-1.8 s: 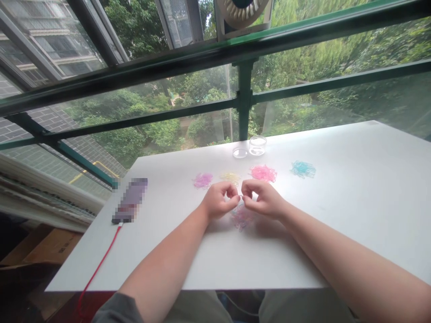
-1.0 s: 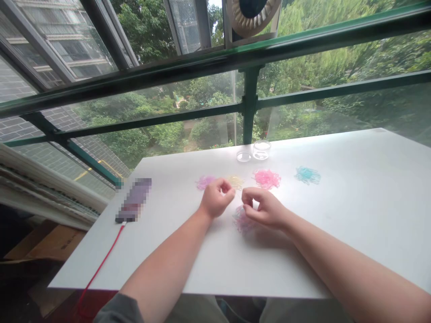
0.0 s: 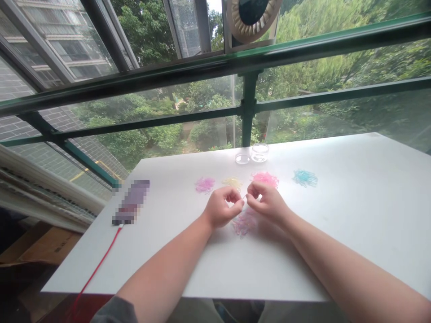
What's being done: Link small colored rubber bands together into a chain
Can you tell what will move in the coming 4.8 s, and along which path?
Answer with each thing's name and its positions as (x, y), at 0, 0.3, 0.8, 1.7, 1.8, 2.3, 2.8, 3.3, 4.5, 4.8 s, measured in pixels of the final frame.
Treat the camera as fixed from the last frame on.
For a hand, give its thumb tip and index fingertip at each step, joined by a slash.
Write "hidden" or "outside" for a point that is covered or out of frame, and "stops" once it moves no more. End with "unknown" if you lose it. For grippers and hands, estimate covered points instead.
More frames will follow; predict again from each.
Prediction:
left hand: (244, 208)/(241, 210) (244, 212)/(242, 213) (232, 194)/(231, 196) (237, 197)/(234, 199) (237, 198)/(234, 200) (238, 200)/(237, 201) (241, 197)/(238, 201) (239, 198)/(237, 198) (237, 194)/(237, 205) (239, 197)/(237, 202)
right hand: (251, 198)/(253, 199) (252, 197)/(254, 198) (250, 211)/(252, 211) (252, 200)/(253, 201) (252, 199)/(253, 201) (252, 197)/(251, 198) (249, 196)/(250, 199) (248, 197)/(248, 197) (245, 201)/(244, 203) (247, 197)/(248, 199)

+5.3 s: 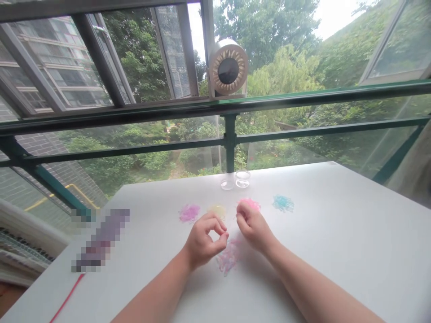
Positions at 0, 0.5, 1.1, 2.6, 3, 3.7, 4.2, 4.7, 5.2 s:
left hand: (225, 234)/(220, 239) (223, 231)/(217, 237) (220, 225)/(217, 231) (225, 229)/(225, 228) (226, 230)/(224, 230) (228, 231)/(226, 232) (226, 232)/(224, 234) stops
right hand: (239, 218)/(240, 220) (239, 219)/(240, 222) (242, 216)/(243, 220) (235, 230)/(237, 230) (235, 230)/(238, 231) (228, 226)/(233, 230) (232, 218)/(238, 225) (229, 225)/(234, 229) (231, 227)/(234, 229)

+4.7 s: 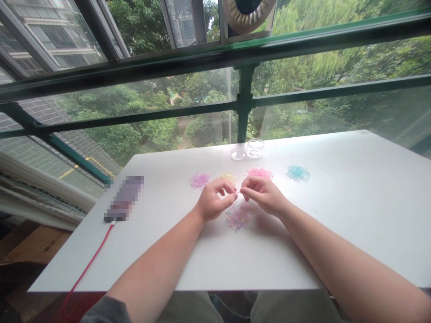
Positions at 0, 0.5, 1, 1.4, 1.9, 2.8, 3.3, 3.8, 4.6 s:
small pink-purple linked rubber bands: (238, 191) (239, 191) (240, 192) (240, 192) (238, 194) (235, 191) (197, 178) hidden hidden
left hand: (236, 196)/(233, 196) (236, 195)/(232, 196) (236, 199)/(234, 201) (236, 195)/(234, 197) (234, 193)/(233, 193) (232, 192)/(231, 193) (197, 178)/(197, 178) (200, 179)/(206, 177) (232, 200)/(237, 197)
right hand: (240, 190)/(244, 195) (242, 192)/(244, 194) (244, 190)/(245, 192) (244, 194)/(245, 195) (247, 200)/(247, 200) (243, 197)/(245, 197) (243, 199)/(238, 199) (246, 202)/(236, 200) (241, 198)/(241, 199)

